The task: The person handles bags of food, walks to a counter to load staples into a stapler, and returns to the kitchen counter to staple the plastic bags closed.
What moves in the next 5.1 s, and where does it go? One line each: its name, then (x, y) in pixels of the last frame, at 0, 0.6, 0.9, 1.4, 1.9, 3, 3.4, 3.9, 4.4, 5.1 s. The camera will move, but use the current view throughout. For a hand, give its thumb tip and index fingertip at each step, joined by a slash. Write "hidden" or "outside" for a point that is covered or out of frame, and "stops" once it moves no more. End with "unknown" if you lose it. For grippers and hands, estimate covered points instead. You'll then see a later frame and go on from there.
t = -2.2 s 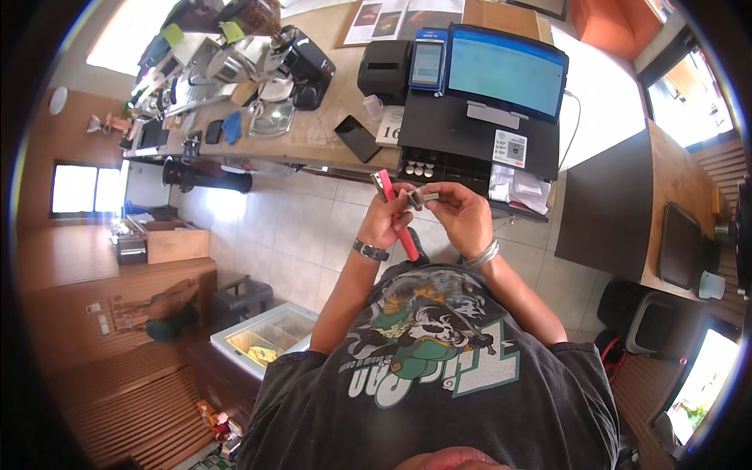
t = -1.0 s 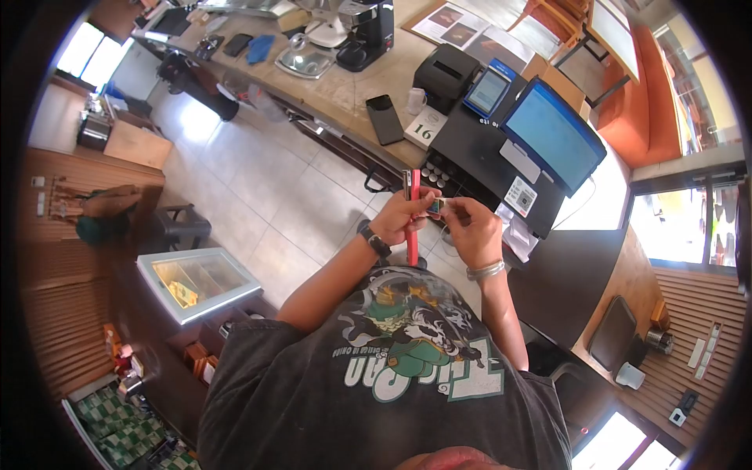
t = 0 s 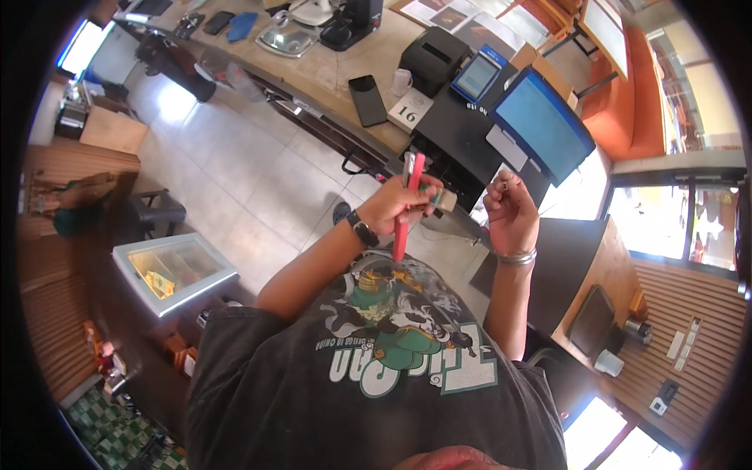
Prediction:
red stapler: (407, 206) (299, 263) (292, 280) (316, 274) (314, 268) (273, 295) (269, 333) (264, 345) (255, 347) (250, 350)
small green staple box: (442, 199) (303, 239) (294, 258) (314, 258) (313, 254) (275, 289) (275, 343) (266, 368) (257, 368) (254, 368)
short strip of staples: hidden hidden (337, 196) hidden hidden (304, 289) (298, 323) hidden hidden hidden
left hand: (431, 191)/(437, 189) (294, 246)/(294, 236) (290, 267)/(290, 260) (316, 270)/(316, 270) (313, 268)/(313, 268) (289, 293)/(282, 278) (290, 341)/(287, 317) (279, 354)/(284, 327) (283, 357)/(273, 337) (278, 363)/(269, 341)
right hand: (510, 184)/(502, 175) (418, 254)/(423, 256) (408, 281)/(415, 285) (371, 211)/(375, 207) (357, 183)/(360, 180) (304, 291)/(298, 285) (305, 354)/(291, 352) (291, 373)/(280, 363) (282, 371)/(278, 360) (277, 362)/(278, 353)

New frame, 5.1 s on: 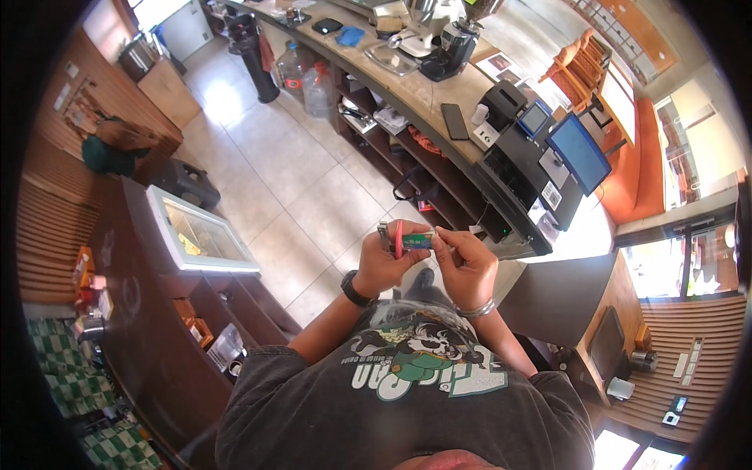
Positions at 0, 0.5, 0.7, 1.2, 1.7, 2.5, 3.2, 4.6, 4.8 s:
red stapler: (395, 241) (408, 238) (428, 234) (485, 195) (494, 185) (513, 183) (509, 187) (514, 179) (515, 179)
small green staple box: (417, 241) (429, 236) (451, 226) (524, 200) (540, 184) (540, 184) (540, 184) hidden hidden
black cash drawer: (515, 196) (515, 196) (515, 196) (515, 196) (515, 196) (515, 196) (525, 198) (532, 189) (534, 193)
left hand: (429, 252)/(425, 228) (436, 249)/(433, 225) (451, 239)/(447, 218) (502, 209)/(498, 195) (505, 191)/(499, 192) (516, 191)/(512, 182) (502, 188)/(511, 185) (509, 180)/(516, 178) (510, 180)/(517, 177)
right hand: (439, 241)/(443, 231) (447, 236)/(451, 230) (457, 235)/(460, 225) (525, 207)/(520, 208) (531, 226)/(520, 229) (545, 210)/(546, 209) (548, 228)/(553, 226) (555, 217)/(559, 213) (554, 227)/(558, 222)

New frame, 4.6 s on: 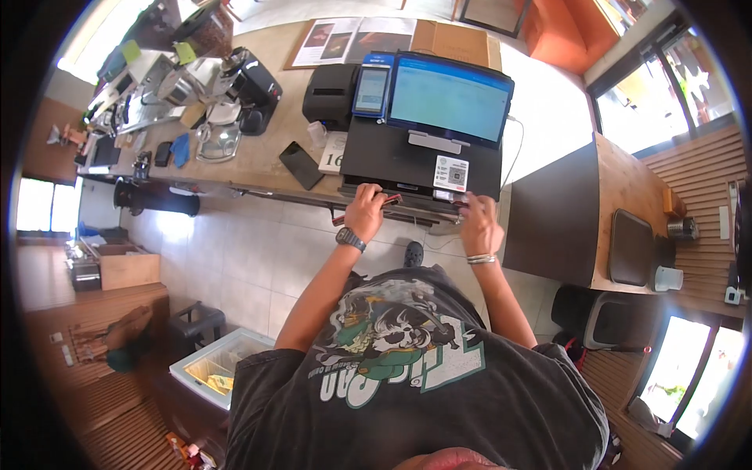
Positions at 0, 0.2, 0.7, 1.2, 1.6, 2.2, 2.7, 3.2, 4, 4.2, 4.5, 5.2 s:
red stapler: (383, 202) (384, 202) (385, 188) (386, 185) (386, 185) (380, 189) (320, 265) (274, 343) (222, 404) (206, 396) (198, 393) (152, 352)
strip of staples: hidden hidden hidden hidden hidden hidden hidden (245, 303) (194, 366) (188, 375) (180, 386) (137, 349)
left hand: (379, 207)/(385, 199) (379, 207)/(385, 198) (379, 194)/(383, 180) (381, 190)/(385, 176) (381, 189)/(385, 174) (383, 194)/(377, 183) (292, 245)/(312, 228) (242, 337)/(249, 307) (210, 401)/(216, 394) (201, 398)/(209, 392) (184, 386)/(190, 382) (145, 349)/(146, 342)
right hand: (462, 212)/(466, 200) (474, 215)/(476, 204) (470, 221)/(474, 219) (463, 201)/(452, 206) (458, 202)/(460, 210) (459, 216)/(466, 217) (387, 233)/(375, 226) (247, 300)/(235, 292) (224, 378)/(215, 373) (204, 391)/(191, 392) (182, 377)/(174, 387) (136, 342)/(134, 349)

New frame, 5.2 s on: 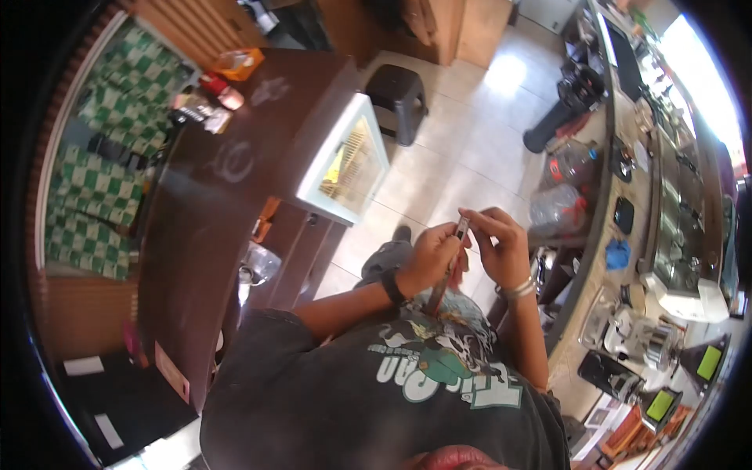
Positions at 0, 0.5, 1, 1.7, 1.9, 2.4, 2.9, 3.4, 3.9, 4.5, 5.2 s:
red stapler: (449, 258) (465, 208) (457, 172) (433, 102) (436, 89) (480, 34) (486, 3) outside outside outside outside
strip of staples: (463, 220) (482, 174) hidden hidden hidden hidden hidden hidden hidden hidden hidden
slatted wooden door: (223, 21) (223, 21) (223, 21) (223, 21) (223, 21) (223, 21) (223, 21) (223, 21) (223, 21) (223, 21) outside
left hand: (457, 239)/(467, 245) (468, 204)/(477, 209) (457, 178)/(465, 177) (431, 109)/(440, 111) (436, 91)/(445, 94) (481, 32)/(487, 36) outside/(490, 3) outside outside outside outside
right hand: (478, 228)/(466, 212) (496, 178)/(497, 169) (473, 150)/(466, 139) (441, 86)/(437, 68) (450, 73)/(444, 53) (489, 26)/(481, 14) outside outside outside outside outside

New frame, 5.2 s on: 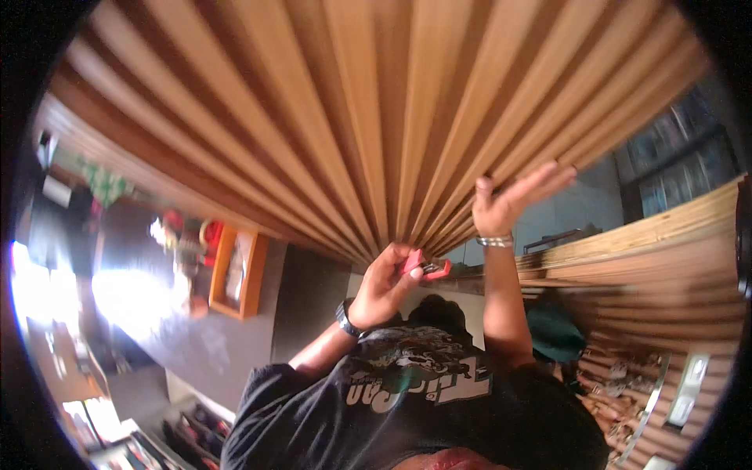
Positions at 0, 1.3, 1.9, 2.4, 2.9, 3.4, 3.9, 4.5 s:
red stapler: (425, 268) (547, 197) (589, 152) (610, 147) (644, 135) (658, 127) (649, 113) (638, 82)
slatted wooden door: (353, 117) (597, 100) stops
left hand: (419, 273)/(417, 259) (547, 187)/(553, 191) (567, 105)/(572, 110) (611, 124)/(612, 128) (645, 132)/(641, 132) (656, 125)/(655, 127) (648, 110)/(646, 110) (626, 69)/(623, 69)
right hand: (473, 180)/(555, 163) (537, 199)/(543, 204) (587, 145)/(585, 150) (600, 158)/(603, 162) (644, 136)/(643, 138) (655, 125)/(657, 127) (649, 114)/(649, 117) (638, 78)/(637, 78)

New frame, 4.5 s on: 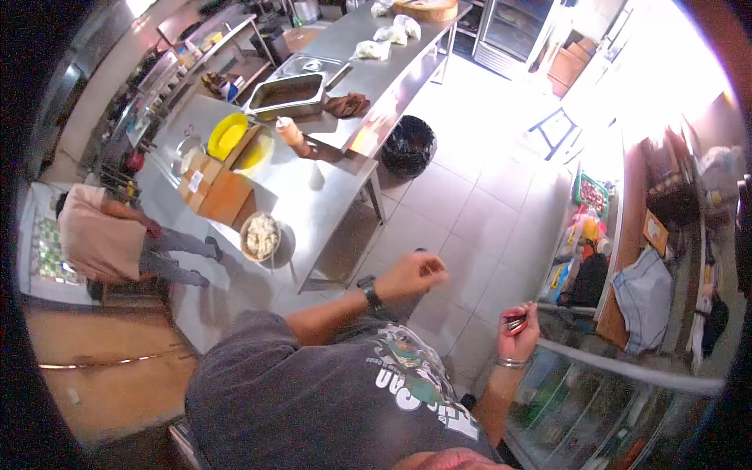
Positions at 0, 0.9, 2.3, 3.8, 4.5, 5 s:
red stapler: (517, 323) (597, 154) outside hidden hidden outside
clear plastic bag of food: (382, 7) (382, 7) (380, 8) (408, 1) (416, 9) (416, 6)
left hand: (444, 280)/(440, 274) (406, 55)/(392, 41) (375, 12)/(377, 12) (410, 5)/(411, 6) (412, 13)/(408, 15) (415, 11)/(412, 9)
right hand: (536, 309)/(530, 309) (603, 138)/(596, 136) outside (392, 1)/(390, 1) (401, 8)/(399, 8) (407, 8)/(400, 10)

